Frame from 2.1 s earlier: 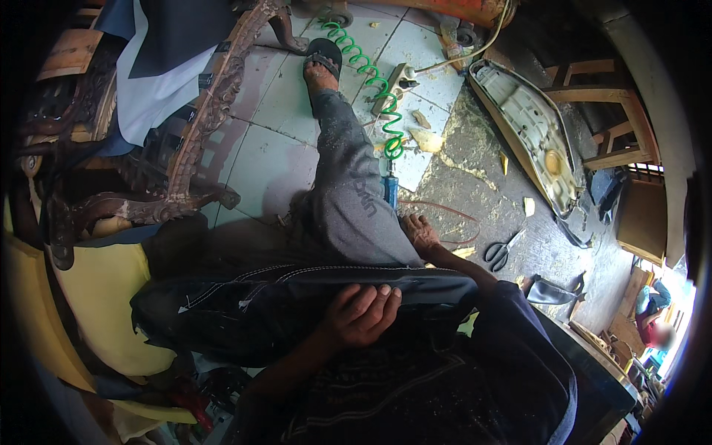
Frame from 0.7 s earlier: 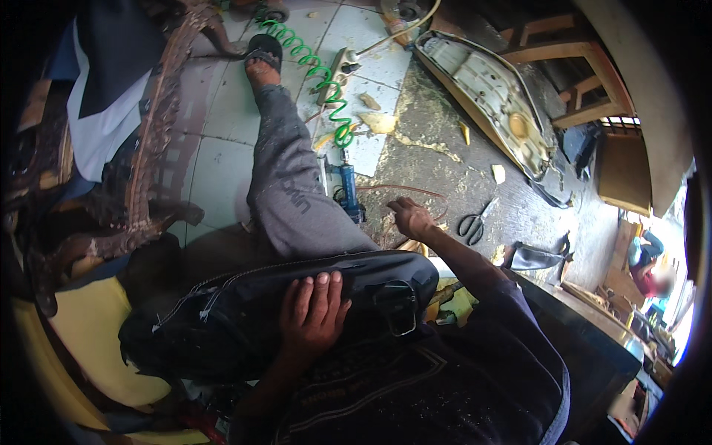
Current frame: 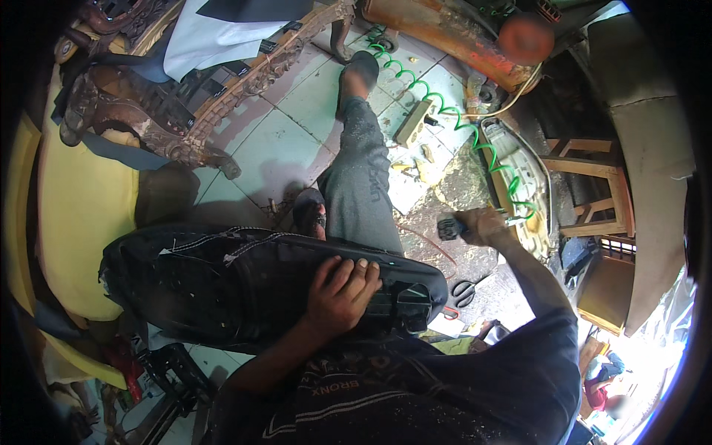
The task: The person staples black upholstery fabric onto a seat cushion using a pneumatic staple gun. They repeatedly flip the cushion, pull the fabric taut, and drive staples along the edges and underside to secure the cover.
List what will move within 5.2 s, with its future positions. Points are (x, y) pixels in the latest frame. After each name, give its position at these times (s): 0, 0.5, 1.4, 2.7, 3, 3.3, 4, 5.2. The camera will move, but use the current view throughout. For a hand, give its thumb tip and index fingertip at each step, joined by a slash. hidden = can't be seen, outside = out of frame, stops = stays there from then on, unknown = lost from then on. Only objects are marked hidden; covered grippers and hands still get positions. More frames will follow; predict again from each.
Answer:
black upholstered motorcycle seat: (270, 288) (260, 287) (242, 285) (240, 271) (239, 271) (243, 269) (236, 275) (287, 285)
blue pneumatic staple gun: (463, 226) (450, 281) (393, 278) (354, 280) (347, 280) (343, 280) (389, 284) (506, 264)
left hand: (373, 283)/(377, 266) (366, 276)/(376, 265) (371, 289)/(372, 279) (376, 303)/(373, 287) (375, 302)/(373, 286) (372, 304)/(385, 279) (366, 298)/(372, 275) (424, 305)/(432, 293)
right hand: (463, 233)/(454, 220) (462, 283)/(435, 261) (424, 273)/(418, 263) (391, 271)/(393, 261) (387, 275)/(388, 262) (382, 273)/(384, 260) (428, 273)/(421, 262) (489, 291)/(474, 279)

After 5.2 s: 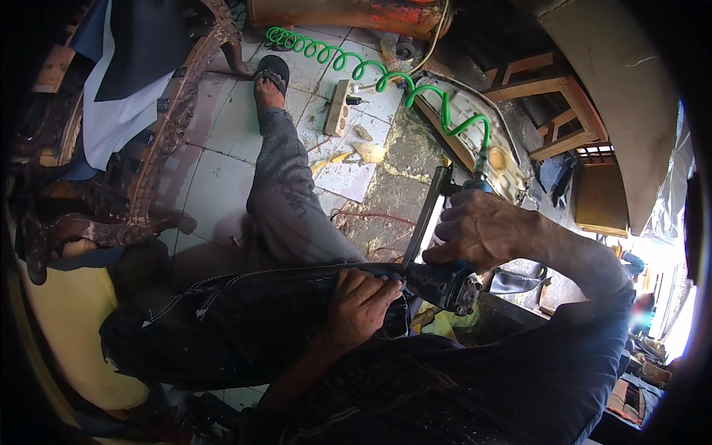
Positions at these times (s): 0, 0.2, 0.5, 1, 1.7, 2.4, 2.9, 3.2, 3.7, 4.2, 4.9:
black upholstered motorcycle seat: (258, 323) (255, 326) (247, 329) (245, 334) (245, 335) (241, 337) (247, 333) (256, 330) stops
blue pneumatic staple gun: (452, 243) (442, 245) (423, 246) (420, 244) (413, 245) (397, 247) (437, 239) (472, 254) (446, 257) (440, 259) (445, 273)
left hand: (397, 296)/(399, 282) (395, 296)/(397, 284) (387, 297)/(389, 285) (383, 300)/(380, 290) (377, 297)/(373, 286) (373, 300)/(367, 296) (372, 296)/(367, 279) (403, 316)/(398, 280) (408, 314)/(394, 292) (399, 312)/(393, 292) (393, 310)/(389, 291)
right hand: (458, 262)/(438, 255) (444, 256)/(433, 254) (422, 260)/(417, 253) (419, 257)/(414, 252) (418, 256)/(408, 251) (391, 260)/(387, 257) (441, 250)/(424, 246) (478, 266)/(456, 254) (452, 270)/(426, 261) (441, 267)/(427, 262) (445, 280)/(432, 271)

